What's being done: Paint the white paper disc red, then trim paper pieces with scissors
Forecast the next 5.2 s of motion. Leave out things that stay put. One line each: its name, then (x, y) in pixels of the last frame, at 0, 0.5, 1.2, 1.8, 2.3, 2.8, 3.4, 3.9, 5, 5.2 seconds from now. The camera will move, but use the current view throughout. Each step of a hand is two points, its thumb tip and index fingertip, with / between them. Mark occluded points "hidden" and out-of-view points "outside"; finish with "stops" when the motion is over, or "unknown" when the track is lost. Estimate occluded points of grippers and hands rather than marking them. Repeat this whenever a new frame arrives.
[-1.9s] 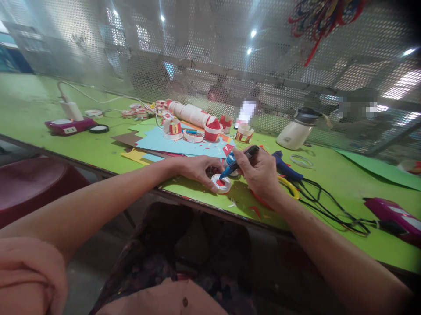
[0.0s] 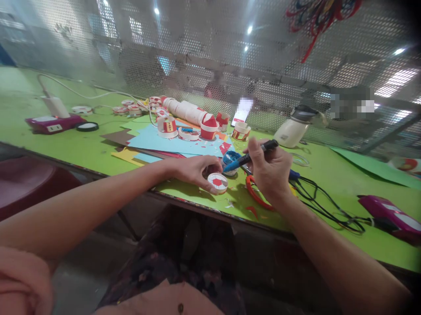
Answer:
black paintbrush with blue tip: (249, 157) (249, 154) (260, 149) (268, 130) (252, 142) (245, 149) (243, 145) (244, 149) (258, 160) (246, 164)
right hand: (249, 140)/(248, 153) (250, 137)/(249, 150) (262, 136)/(265, 142) (276, 125)/(271, 129) (253, 132)/(255, 146) (238, 141)/(243, 153) (235, 142)/(240, 154) (236, 144)/(241, 151) (253, 149)/(255, 160) (240, 157)/(242, 162)

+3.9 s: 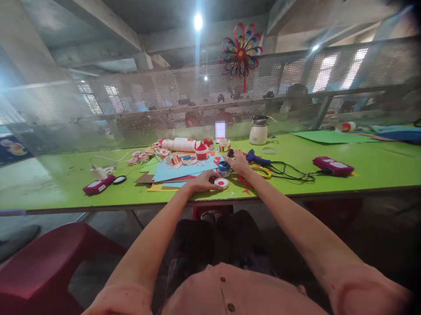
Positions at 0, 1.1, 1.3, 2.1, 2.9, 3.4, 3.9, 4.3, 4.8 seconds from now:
black paintbrush with blue tip: (229, 157) (237, 161) (232, 165) (229, 167) (230, 157) (232, 154) (233, 153) (240, 150) (242, 149)
right hand: (223, 156)/(228, 159) (233, 156)/(237, 161) (227, 162)/(230, 165) (223, 164)/(227, 172) (223, 158)/(230, 161) (225, 145)/(234, 153) (228, 144)/(235, 152) (235, 142)/(240, 150) (235, 146)/(242, 151)

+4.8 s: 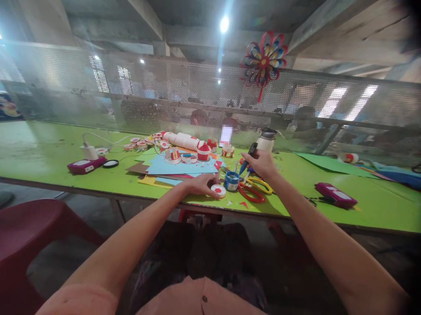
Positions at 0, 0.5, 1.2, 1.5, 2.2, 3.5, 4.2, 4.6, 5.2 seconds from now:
black paintbrush with blue tip: (248, 158) (239, 159) (247, 174) (236, 169) (241, 168) (230, 175) stops
right hand: (242, 153)/(247, 161) (237, 158)/(237, 157) (247, 169)/(246, 170) (237, 164)/(235, 165) (239, 166)/(239, 166) (224, 172)/(226, 178) (222, 175)/(225, 178) stops

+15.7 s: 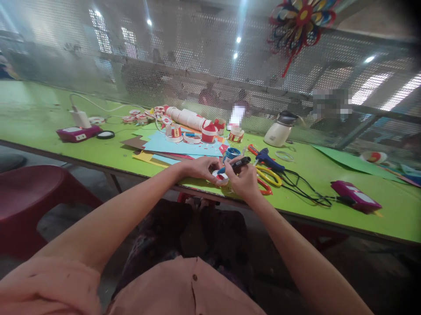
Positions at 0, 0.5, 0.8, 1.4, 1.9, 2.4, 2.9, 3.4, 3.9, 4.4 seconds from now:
right hand: (225, 164)/(228, 169) (226, 162)/(228, 167) (232, 159)/(234, 164) (229, 161)/(232, 166) (227, 161)/(231, 167) (229, 160)/(233, 168) (230, 159)/(233, 168) (229, 160)/(232, 168) (227, 161)/(234, 172) (234, 159)/(237, 167)

